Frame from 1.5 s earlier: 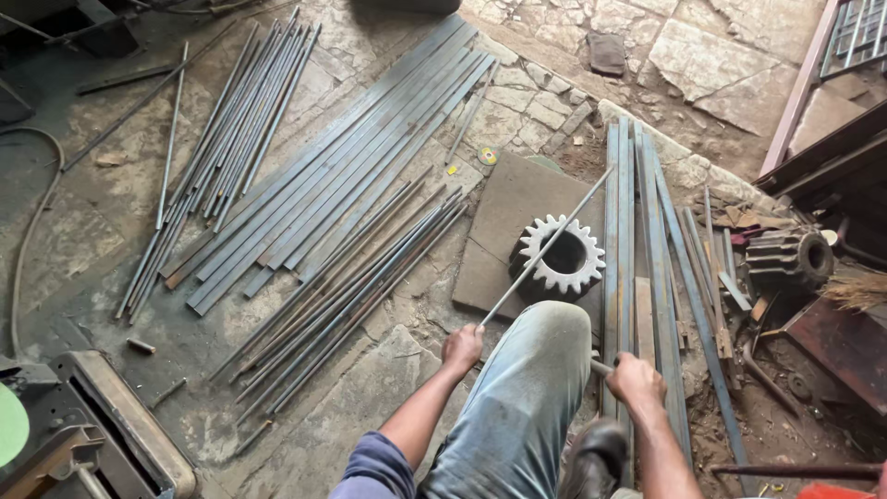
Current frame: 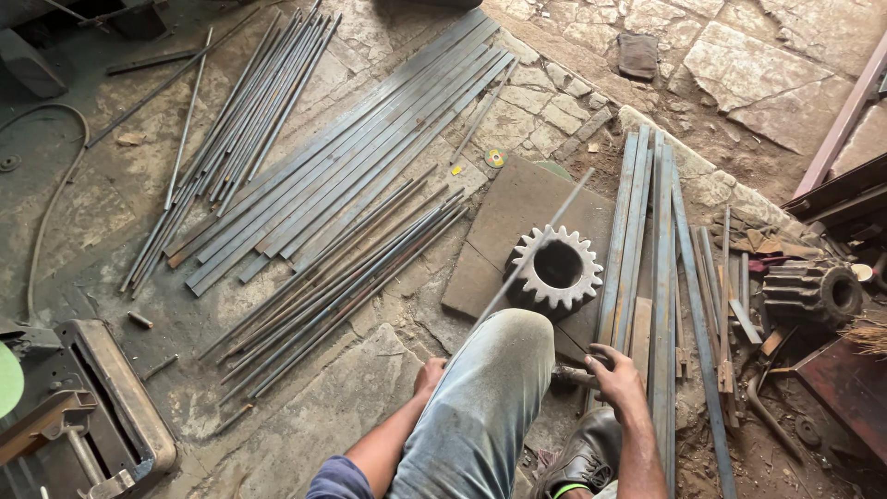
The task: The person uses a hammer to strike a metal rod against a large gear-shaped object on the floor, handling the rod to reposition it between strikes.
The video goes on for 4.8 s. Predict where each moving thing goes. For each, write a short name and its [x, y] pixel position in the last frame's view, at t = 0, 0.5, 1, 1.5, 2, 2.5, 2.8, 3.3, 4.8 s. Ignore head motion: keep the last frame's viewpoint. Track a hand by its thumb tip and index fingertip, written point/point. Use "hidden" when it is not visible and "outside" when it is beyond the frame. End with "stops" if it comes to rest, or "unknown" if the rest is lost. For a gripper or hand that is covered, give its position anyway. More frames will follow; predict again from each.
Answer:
thin metal rod: [516, 270] [391, 238] hidden hidden hidden hidden hidden hidden hidden
hammer: [577, 376] [579, 373] [576, 384] [580, 381] [580, 373] [584, 372] [587, 366] [585, 376] [601, 388]
left hand: [461, 360]/[454, 367] [382, 305]/[379, 327] [386, 208]/[366, 192] [551, 328]/[551, 276] [551, 330]/[559, 299] [511, 306]/[527, 288] [516, 306]/[530, 290] [542, 275]/[526, 253] [502, 256]/[471, 245]
right hand: [586, 359]/[591, 346] [591, 360]/[594, 345] [590, 364]/[591, 351] [595, 384]/[580, 367] [596, 367]/[584, 357] [595, 359]/[585, 350] [601, 363]/[588, 354] [599, 385]/[582, 364] [615, 385]/[619, 373]

